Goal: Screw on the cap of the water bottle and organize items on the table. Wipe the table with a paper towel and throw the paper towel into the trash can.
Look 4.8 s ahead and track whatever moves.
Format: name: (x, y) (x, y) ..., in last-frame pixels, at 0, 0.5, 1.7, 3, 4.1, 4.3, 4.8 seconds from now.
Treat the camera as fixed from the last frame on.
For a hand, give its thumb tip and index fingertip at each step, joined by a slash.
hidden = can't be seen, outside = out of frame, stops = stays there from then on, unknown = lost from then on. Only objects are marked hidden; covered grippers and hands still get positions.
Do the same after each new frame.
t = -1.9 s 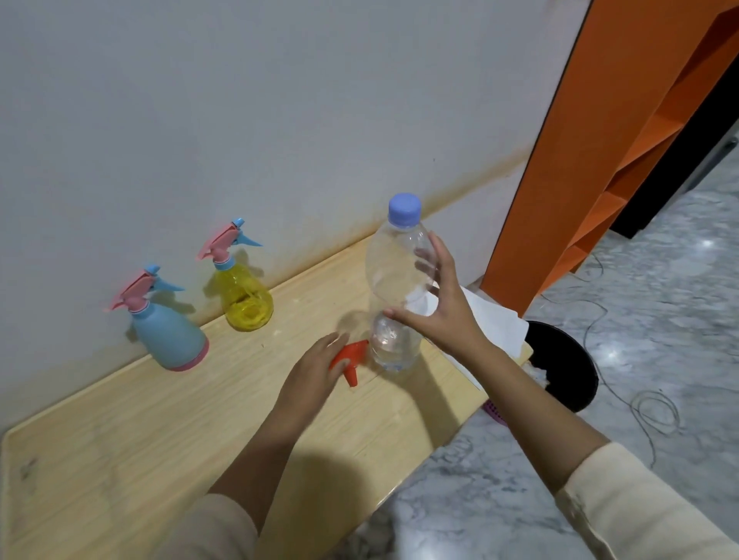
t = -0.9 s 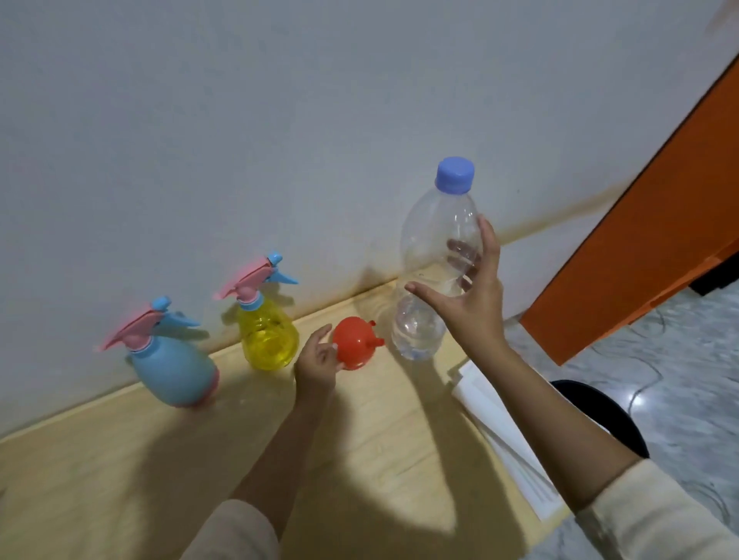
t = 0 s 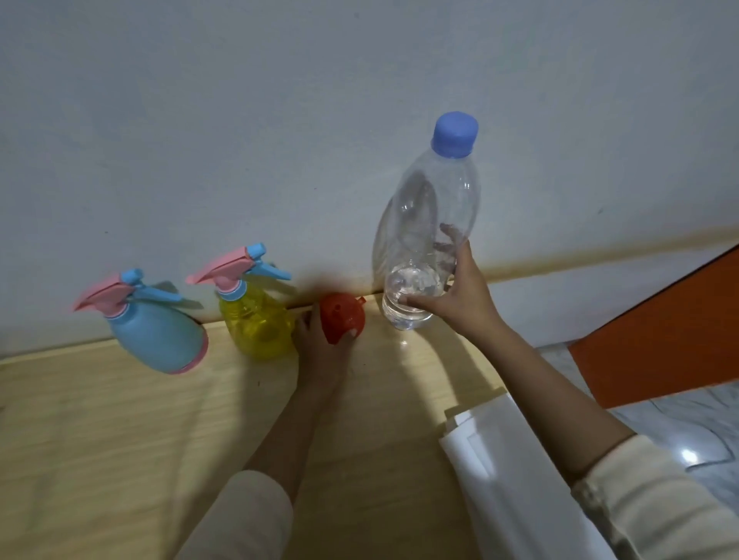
clear plastic water bottle with blue cap: (430, 225) (422, 223) (415, 248) stops
white paper towel sheet: (520, 485) (520, 485) (515, 471) (358, 490) (336, 375) (329, 379) (258, 420)
left hand: (354, 328)/(316, 302) (352, 330)/(322, 306) (497, 468)/(507, 452) (304, 546)/(314, 516) (266, 440)/(255, 399) (260, 448)/(249, 409) (131, 523)/(132, 474)
right hand: (397, 300)/(436, 228) (383, 290)/(438, 227) (537, 511)/(531, 498) (339, 536)/(370, 493) (304, 378)/(342, 348) (301, 388)/(322, 351) (217, 433)/(243, 396)

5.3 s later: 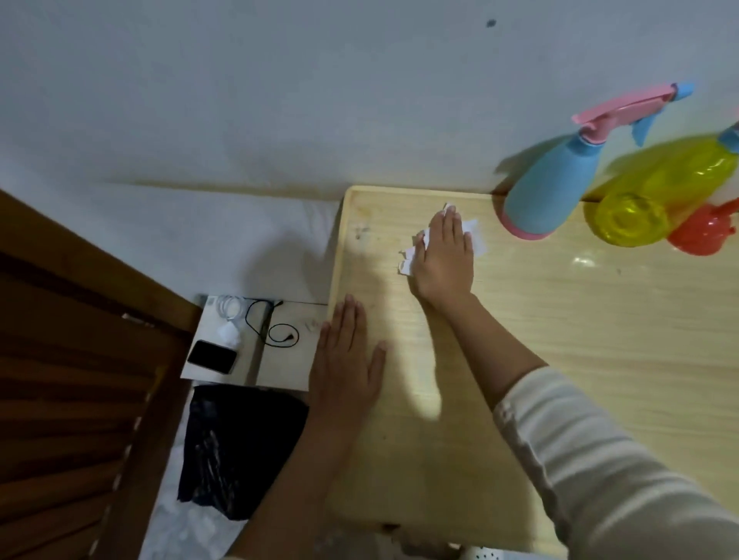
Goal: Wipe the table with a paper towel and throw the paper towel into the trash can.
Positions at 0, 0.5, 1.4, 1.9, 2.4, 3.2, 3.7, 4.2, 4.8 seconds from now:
white paper towel sheet: (440, 242) (429, 219) (382, 253) (414, 297) (679, 308) (493, 413) (598, 498) (565, 522) (569, 521)
left hand: (382, 340)/(357, 305) (366, 351)/(340, 316) (366, 362)/(335, 324) (380, 374)/(349, 336) (428, 386)/(388, 350) (397, 452)/(360, 392) (417, 453)/(376, 406) (413, 463)/(378, 416) (413, 474)/(380, 424)
right hand: (423, 233)/(442, 209) (390, 227)/(421, 197) (372, 288)/(375, 246) (408, 357)/(403, 303) (651, 346)/(669, 300) (475, 471)/(482, 418) (547, 526)/(587, 485) (557, 533)/(547, 458) (558, 535)/(549, 485)

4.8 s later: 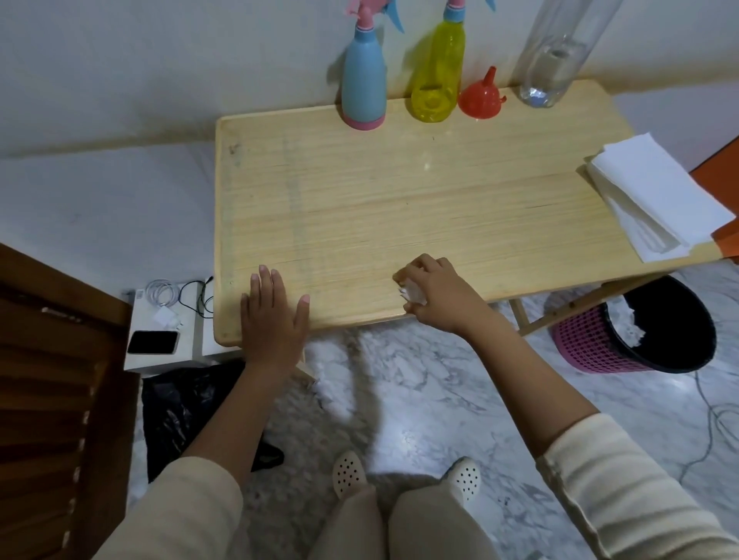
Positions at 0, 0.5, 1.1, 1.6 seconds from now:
white paper towel sheet: (411, 292) (454, 300) outside outside
left hand: (302, 299)/(271, 273) (345, 310)/(321, 287) (710, 325)/(687, 328) outside
right hand: (405, 302)/(395, 275) (446, 299)/(440, 292) outside outside

